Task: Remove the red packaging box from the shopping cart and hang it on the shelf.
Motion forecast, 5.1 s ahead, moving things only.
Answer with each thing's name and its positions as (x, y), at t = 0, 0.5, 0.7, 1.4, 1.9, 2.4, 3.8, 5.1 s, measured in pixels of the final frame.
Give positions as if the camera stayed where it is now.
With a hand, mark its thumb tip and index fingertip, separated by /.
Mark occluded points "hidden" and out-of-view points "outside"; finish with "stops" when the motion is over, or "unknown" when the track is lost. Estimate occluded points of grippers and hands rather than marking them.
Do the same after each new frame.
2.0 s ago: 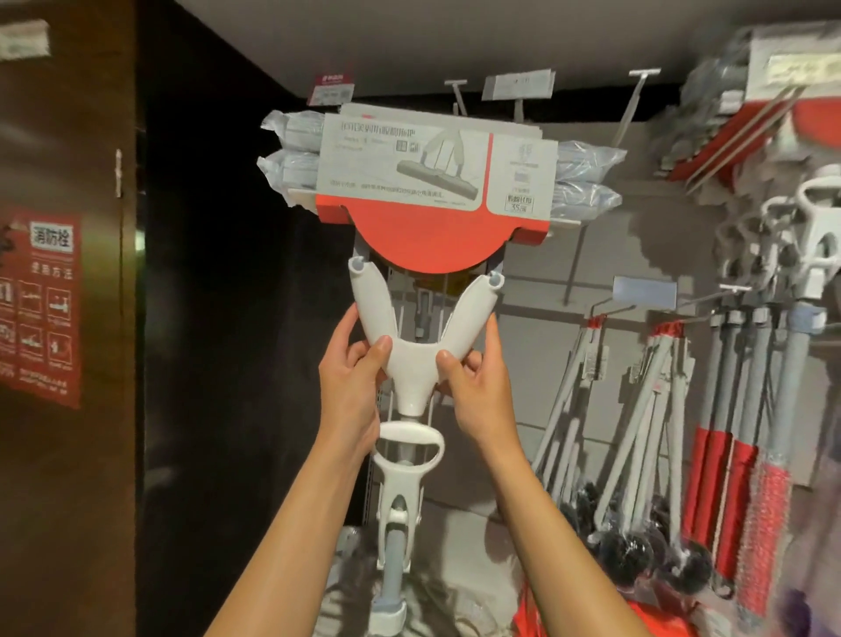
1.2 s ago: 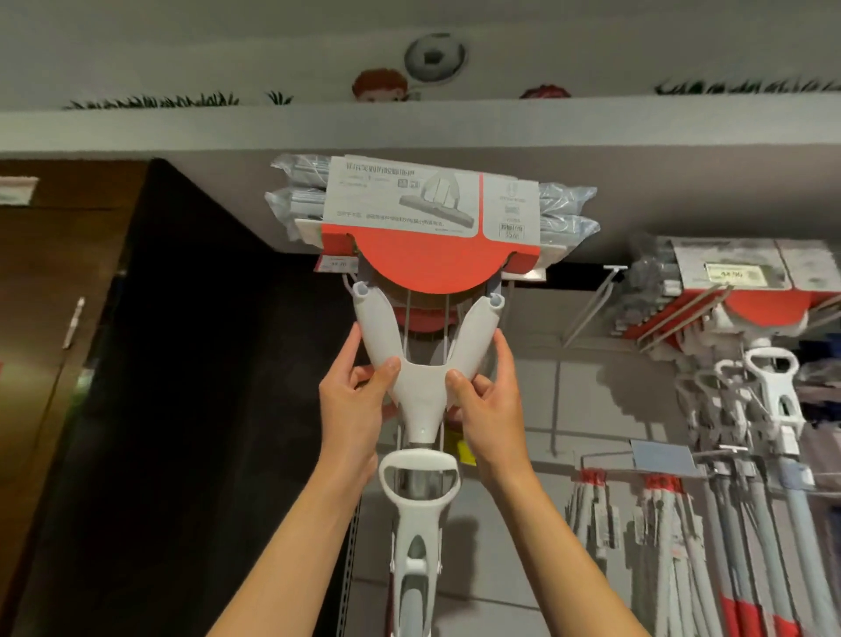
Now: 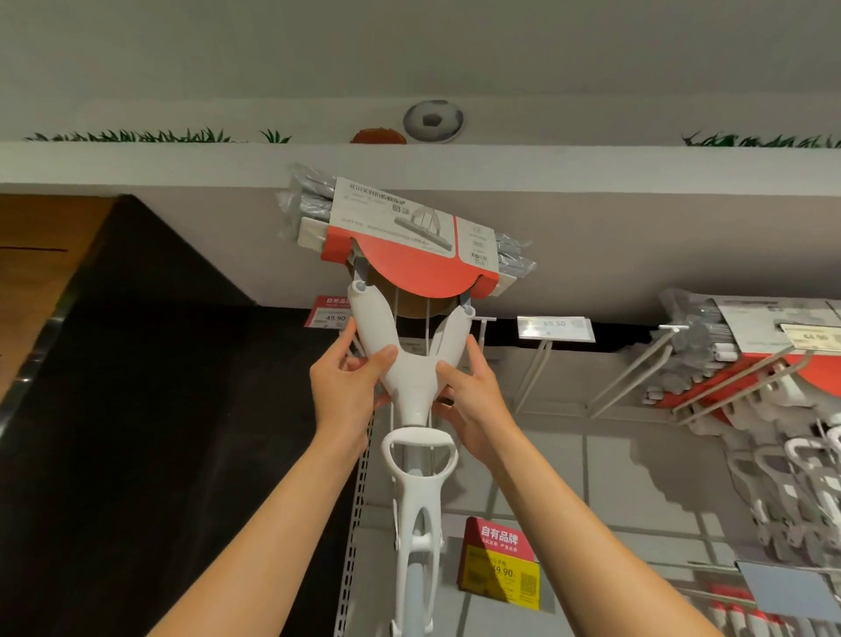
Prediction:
sponge mop with Y-shaped neck and red-white packaging: (415, 381) (415, 380) (415, 381) (408, 409) (399, 441) (404, 441) (411, 454) (412, 479)
left hand: (394, 350)/(354, 316) (401, 351)/(368, 316) (402, 355)/(372, 321) (391, 387)/(376, 363) (383, 424)/(369, 400) (390, 429)/(373, 399) (403, 479)/(407, 460) (371, 617)/(359, 556)
right hand: (433, 366)/(453, 327) (434, 376)/(442, 339) (436, 381)/(446, 348) (427, 394)/(447, 370) (419, 433)/(443, 403) (426, 431)/(453, 410) (422, 488)/(411, 468) (393, 603)/(409, 561)

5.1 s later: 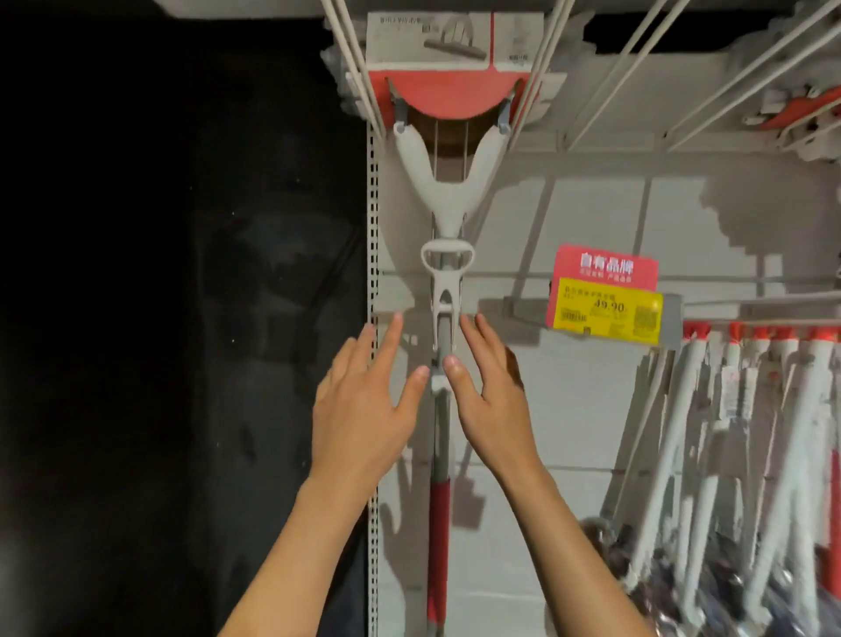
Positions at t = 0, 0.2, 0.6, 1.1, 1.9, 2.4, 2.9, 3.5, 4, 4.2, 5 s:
left hand: (423, 366)/(397, 308) (423, 464)/(383, 392) outside unknown
right hand: (446, 352)/(459, 309) (447, 442)/(454, 381) outside/(398, 580) unknown

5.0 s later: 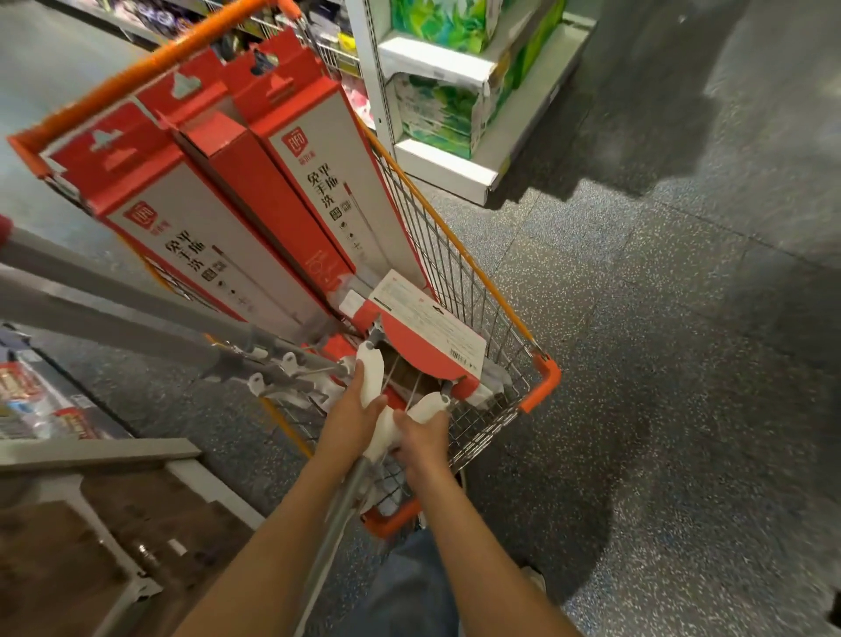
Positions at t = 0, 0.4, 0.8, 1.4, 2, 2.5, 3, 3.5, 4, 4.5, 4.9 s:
sponge mop with Y-shaped neck and red-white packaging: (386, 428) (382, 435) (379, 467) outside outside hidden hidden hidden hidden hidden hidden
left hand: (385, 394)/(354, 359) (382, 399)/(345, 357) (372, 446)/(312, 388) outside unknown
right hand: (386, 410)/(420, 405) (386, 421)/(415, 403) (388, 461)/(422, 415) outside/(605, 534) unknown

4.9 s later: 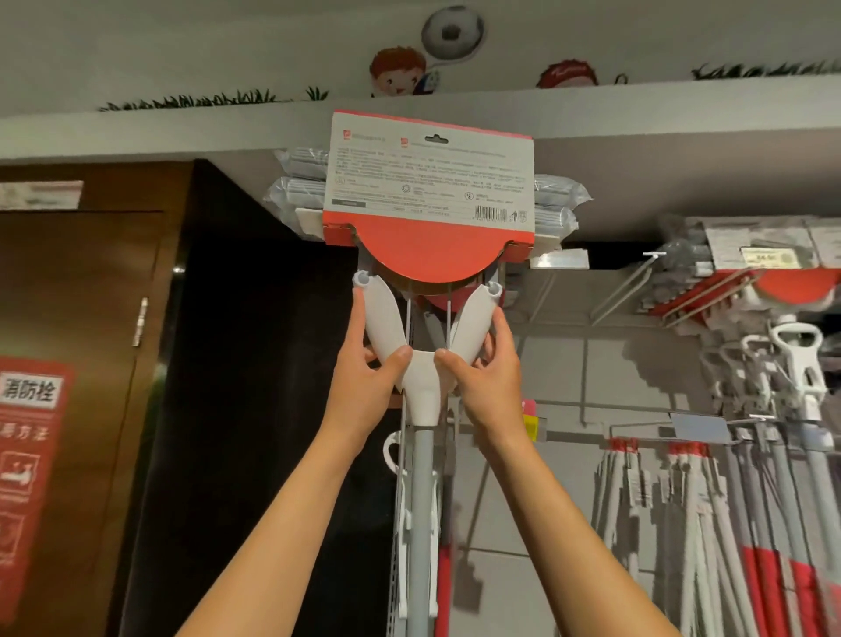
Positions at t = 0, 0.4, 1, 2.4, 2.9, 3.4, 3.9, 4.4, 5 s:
sponge mop with Y-shaped neck and red-white packaging: (422, 381) (431, 333) (437, 313) (450, 316) (445, 339) (451, 350) (449, 352) (445, 351) (436, 375)
left hand: (409, 346)/(354, 283) (421, 306)/(369, 250) (435, 290)/(393, 243) (442, 301)/(415, 271) (438, 326)/(415, 298) (442, 337)/(419, 310) (439, 339)/(419, 312) (431, 342)/(424, 327) (396, 438)/(383, 406)
right hand: (437, 353)/(484, 298) (443, 311)/(469, 286) (446, 298)/(451, 283) (456, 305)/(467, 291) (450, 328)/(463, 312) (461, 341)/(480, 323) (459, 344)/(484, 333) (458, 343)/(473, 339) (428, 427)/(447, 403)

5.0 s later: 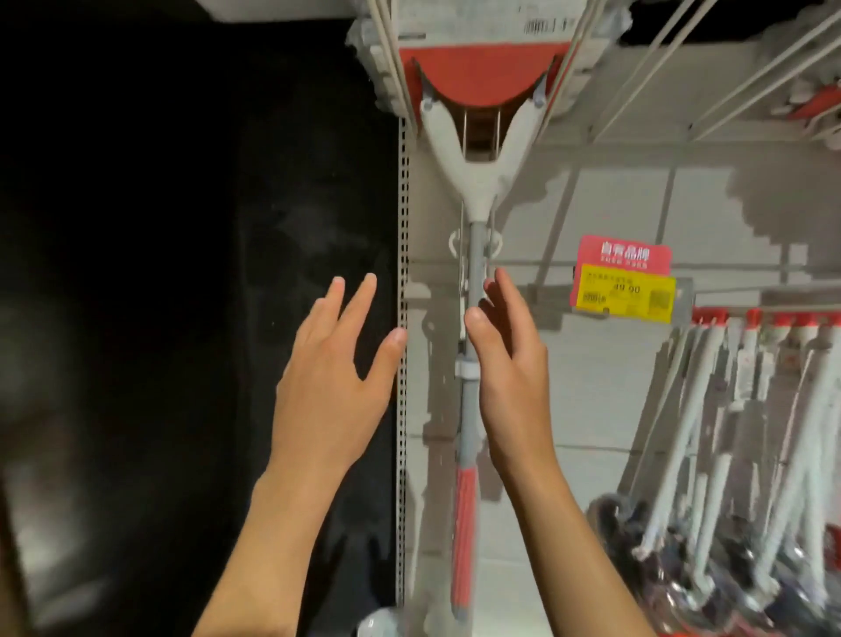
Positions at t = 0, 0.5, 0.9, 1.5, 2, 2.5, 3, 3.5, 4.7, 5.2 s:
left hand: (402, 328)/(368, 265) outside/(254, 596) outside unknown
right hand: (467, 301)/(498, 255) outside/(423, 554) outside unknown

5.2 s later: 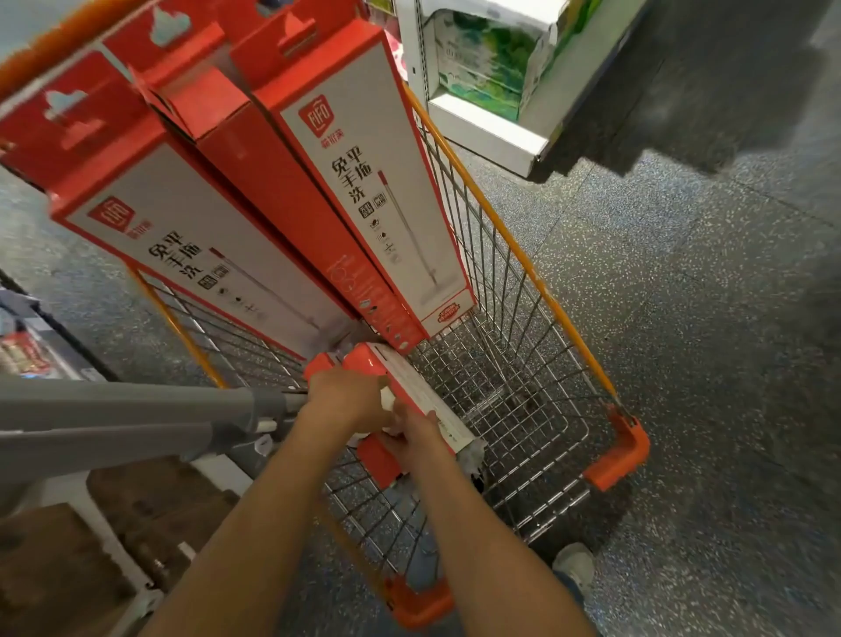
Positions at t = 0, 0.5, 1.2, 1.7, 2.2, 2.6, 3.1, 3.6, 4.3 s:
sponge mop with wide red-white packaging: (368, 407) (377, 402) (363, 431) outside hidden hidden hidden hidden hidden
left hand: (396, 412)/(386, 377) (360, 407)/(350, 377) (337, 445)/(321, 427) outside/(300, 624) outside unknown
right hand: (394, 411)/(420, 415) (394, 408)/(438, 410) (381, 415)/(428, 388) (382, 554)/(467, 457) outside unknown

